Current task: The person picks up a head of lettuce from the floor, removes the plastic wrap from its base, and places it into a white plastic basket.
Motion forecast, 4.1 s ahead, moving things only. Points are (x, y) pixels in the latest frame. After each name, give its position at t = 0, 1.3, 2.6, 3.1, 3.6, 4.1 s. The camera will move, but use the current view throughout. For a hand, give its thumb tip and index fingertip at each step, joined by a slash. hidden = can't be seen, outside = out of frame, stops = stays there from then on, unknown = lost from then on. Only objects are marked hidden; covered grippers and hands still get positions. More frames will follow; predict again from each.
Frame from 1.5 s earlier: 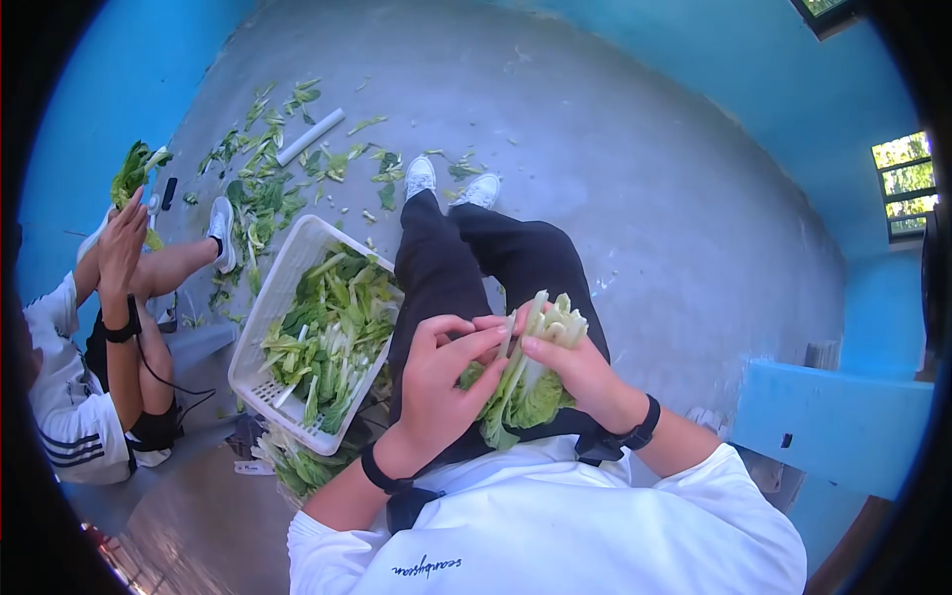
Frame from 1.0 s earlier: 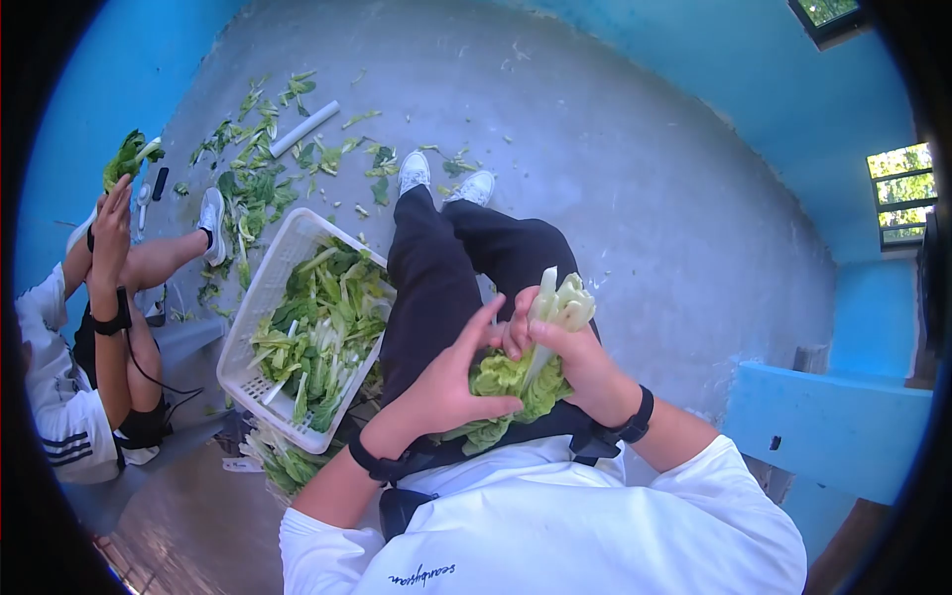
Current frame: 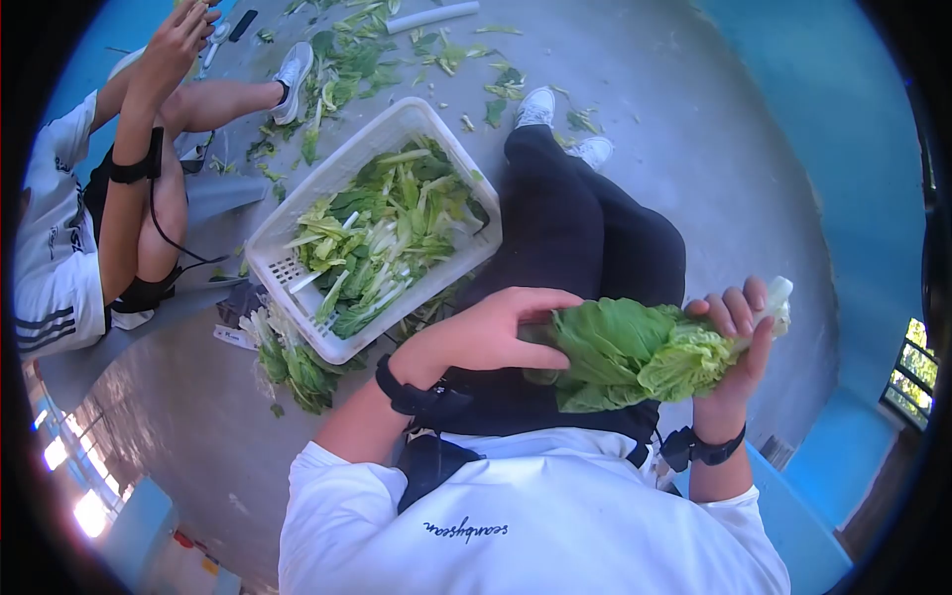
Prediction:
bunch of leafy greens: (662, 350) (688, 366) (645, 485) (692, 440) (702, 407) (702, 394)
left hand: (560, 360)/(588, 310) (349, 311)/(342, 309) (577, 509)/(607, 496) (389, 306)/(378, 287) (341, 250)/(326, 234) (344, 221)/(334, 222)
right hand: (775, 316)/(758, 310) (763, 337)/(761, 328) (688, 467)/(686, 432) (745, 431)/(759, 386) (764, 404)/(770, 381) (761, 392)/(771, 367)

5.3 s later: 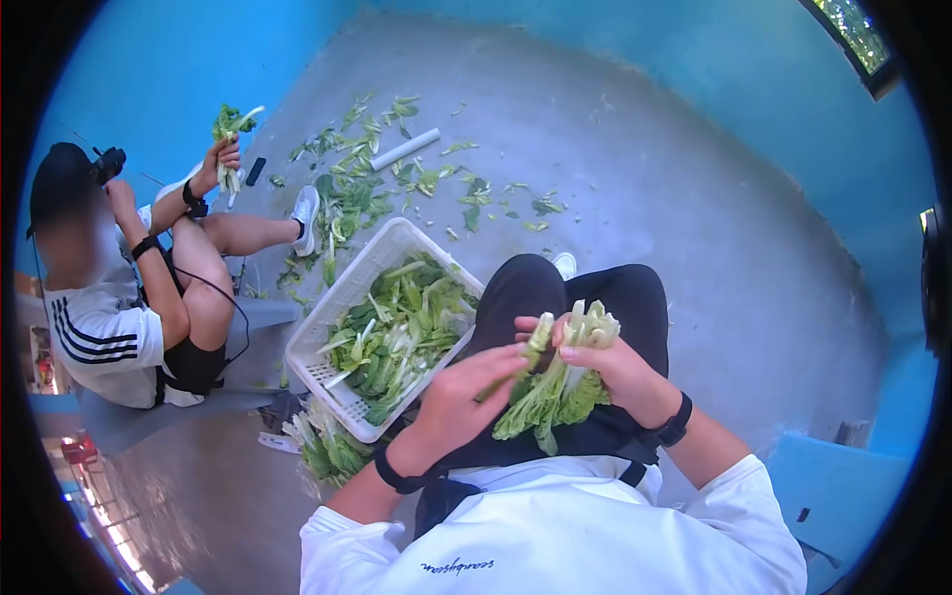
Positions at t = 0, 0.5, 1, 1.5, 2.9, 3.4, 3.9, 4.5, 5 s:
bunch of leafy greens: (565, 375) (595, 354) (606, 353) (628, 360) (597, 374) (555, 355) (595, 320) (611, 296) (598, 283)
left hand: (510, 382)/(526, 359) (405, 347)/(406, 338) (356, 361)/(349, 358) (350, 361)/(343, 358) (400, 337)/(379, 297) (516, 373)/(523, 338) (408, 355)/(404, 346) (364, 333)/(346, 325) (344, 317)/(332, 322)
right hand: (563, 352)/(540, 330) (618, 322)/(618, 301) (638, 313)/(636, 289) (662, 318)/(666, 295) (609, 342)/(593, 319) (551, 335)/(538, 319) (626, 281)/(622, 252) (645, 250)/(646, 243) (631, 239)/(633, 234)

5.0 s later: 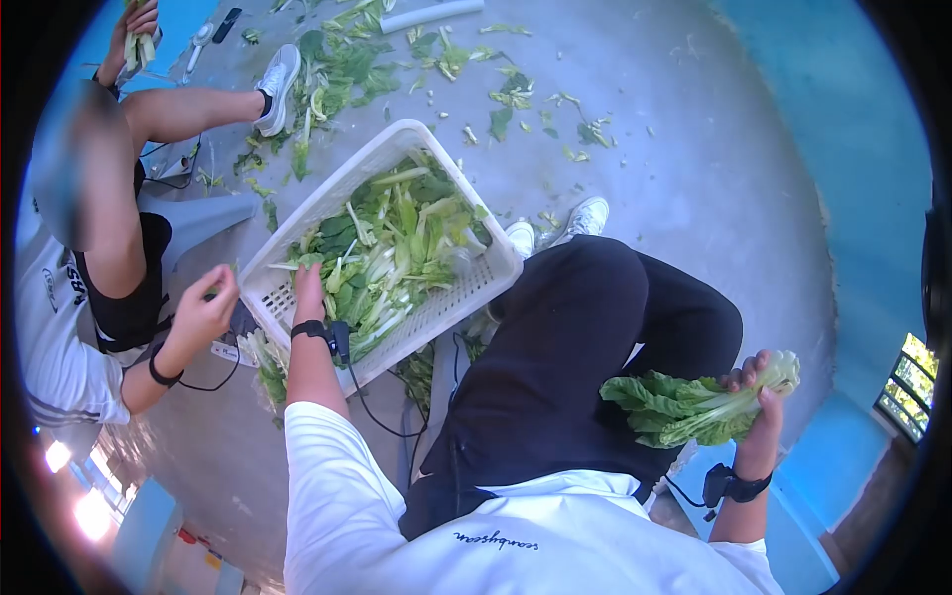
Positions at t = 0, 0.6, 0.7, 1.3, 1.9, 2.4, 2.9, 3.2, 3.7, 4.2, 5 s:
bunch of leafy greens: (702, 405) (706, 454) (701, 475) (667, 502) (684, 479) (719, 432) (745, 373) (741, 371) (736, 418) (717, 484) (644, 531)
strip of clear plastic wrap: hidden hidden hidden hidden hidden (464, 257) (464, 257) (460, 264) (439, 291) (402, 346) (565, 496)
left hand: (320, 261)/(303, 258) (407, 328)/(402, 321) (466, 370)/(460, 358) (608, 533)/(644, 506) (414, 360)/(408, 339) (447, 310)/(444, 290) (464, 278)/(461, 264) (461, 277)/(453, 262) (439, 298)/(436, 286) (391, 338)/(389, 333) (566, 526)/(569, 513)
right hand: (764, 391)/(760, 363) (754, 440)/(744, 409) (744, 460)/(728, 432) (685, 483)/(686, 452) (735, 467)/(736, 433) (773, 424)/(771, 395) (799, 363)/(791, 347) (794, 364)/(788, 348) (792, 415)/(786, 389) (763, 472)/(758, 443) (625, 541)/(619, 521)

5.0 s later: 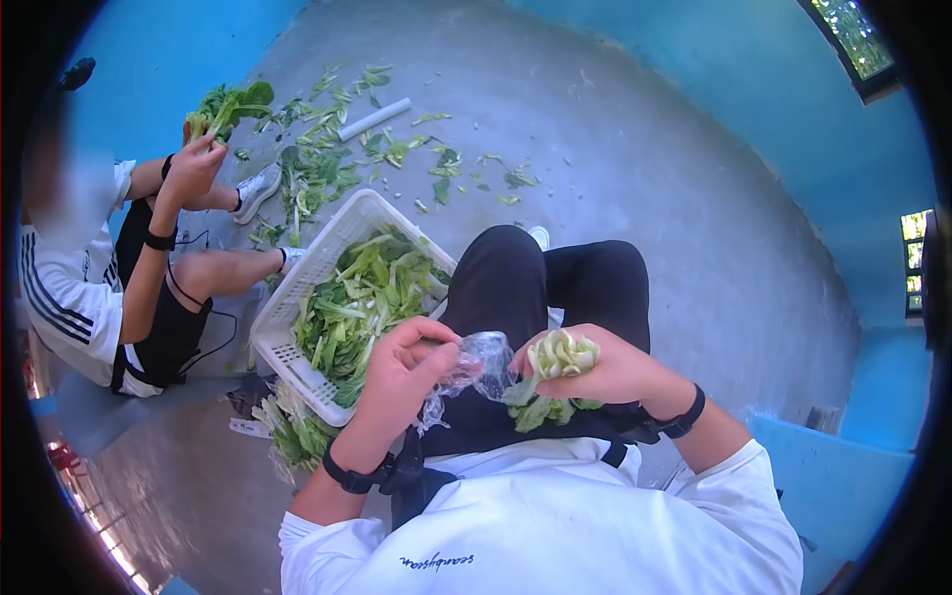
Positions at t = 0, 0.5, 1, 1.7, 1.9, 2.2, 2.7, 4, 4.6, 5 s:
bunch of leafy greens: (558, 378) (561, 380) (585, 357) (616, 309) (624, 300) (651, 310) (541, 349) (639, 338) (509, 368) (515, 354)
strip of clear plastic wrap: (476, 367) (478, 350) (489, 366) (502, 326) (503, 313) (504, 296) (495, 328) (524, 314) (473, 343) (480, 332)
left hand: (449, 348)/(452, 339) (457, 346)/(450, 340) (434, 357)/(429, 330) (423, 302)/(421, 294) (429, 304)/(426, 296) (442, 310)/(433, 302) (463, 341)/(448, 330) (481, 337)/(472, 321) (448, 338)/(443, 332) (458, 335)/(453, 324)
right hand: (541, 392)/(519, 363) (544, 390)/(526, 361) (573, 377)/(566, 365) (612, 300)/(598, 281) (633, 276)/(619, 260) (680, 247)/(656, 242) (523, 314)/(500, 298) (652, 278)/(625, 271) (483, 329)/(479, 321) (488, 311)/(486, 308)

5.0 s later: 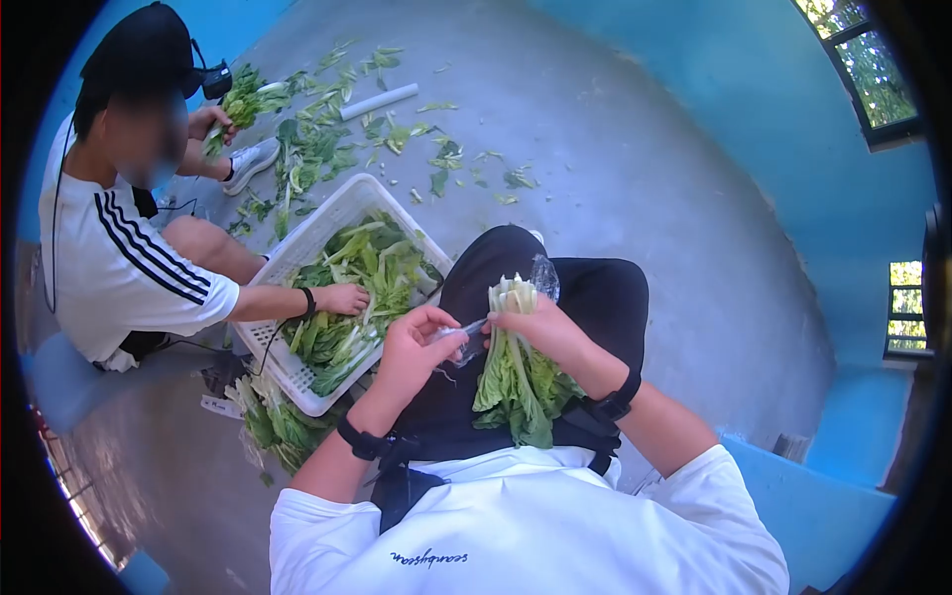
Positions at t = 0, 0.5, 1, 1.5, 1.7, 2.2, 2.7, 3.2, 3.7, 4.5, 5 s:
bunch of leafy greens: (518, 361) (526, 355) (532, 357) (521, 369) (525, 375) (522, 376) (518, 371) (536, 376) (553, 369) (539, 360) (561, 392)
strip of clear plastic wrap: (479, 335) (519, 352) (532, 349) (534, 374) (536, 372) (539, 366) (545, 349) (559, 363) (557, 354) (563, 346) (572, 372)
left hand: (460, 337)/(456, 325) (491, 337)/(504, 333) (513, 353)/(481, 306) (527, 370)/(520, 309) (532, 368)/(532, 323) (527, 369)/(544, 342) (516, 354)/(530, 335) (542, 353)/(545, 322) (564, 357)/(552, 318) (556, 356)/(558, 323) (571, 397)/(570, 343)
right hand: (494, 315)/(490, 312) (539, 263)/(499, 303) (560, 277)/(513, 292) (546, 302)/(509, 303) (548, 299)/(523, 304) (553, 295)/(541, 295) (561, 345)/(556, 339) (588, 375)/(588, 369) (576, 371)/(578, 369) (596, 361)/(601, 372) (592, 376)/(587, 383)

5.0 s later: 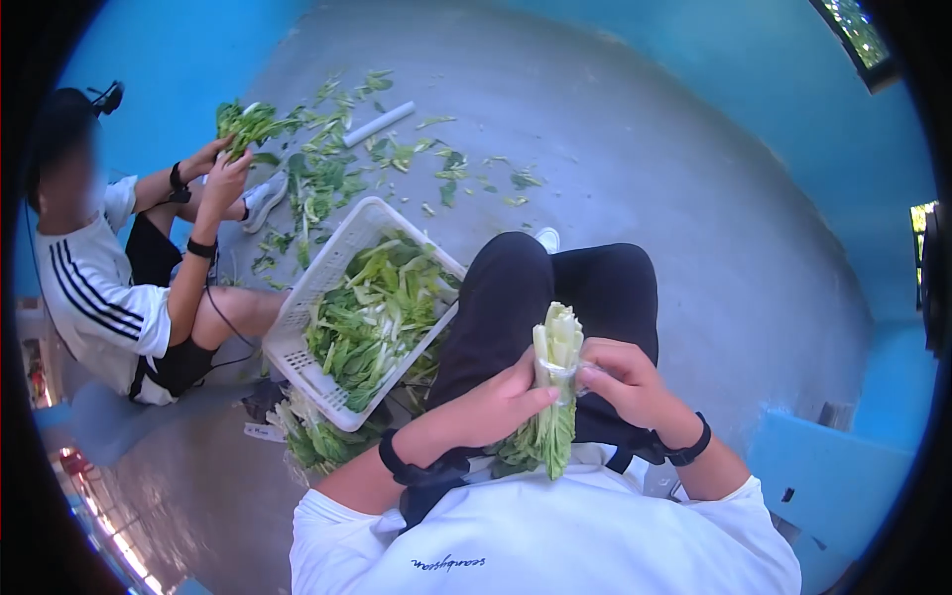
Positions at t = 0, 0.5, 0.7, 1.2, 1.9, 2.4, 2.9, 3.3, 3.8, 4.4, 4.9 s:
bunch of leafy greens: (550, 391) (503, 386) (494, 384) (523, 413) (494, 435) (492, 446) (467, 458) (458, 448) (359, 431) (316, 446) (312, 437)
strip of clear plastic wrap: (559, 370) (523, 362) (511, 360) (539, 388) (500, 408) (497, 418) (464, 435) (461, 430) (344, 409) (308, 432) (305, 423)
left hand: (559, 395)/(558, 343) (515, 368)/(522, 338) (512, 368)/(512, 334) (525, 417)/(532, 371) (509, 430)/(503, 395) (500, 445)/(498, 400) (478, 458)/(463, 419) (474, 450)/(440, 410) (346, 433)/(350, 383) (313, 436)/(311, 433) (337, 425)/(316, 422)
right hand: (579, 373)/(576, 380) (553, 367)/(560, 368) (538, 377)/(547, 375) (553, 396)/(551, 393) (530, 428)/(545, 429) (524, 416)/(518, 413) (503, 433)/(503, 430) (496, 418)/(490, 412) (497, 409)/(477, 389) (593, 388)/(579, 371) (590, 403)/(582, 388)

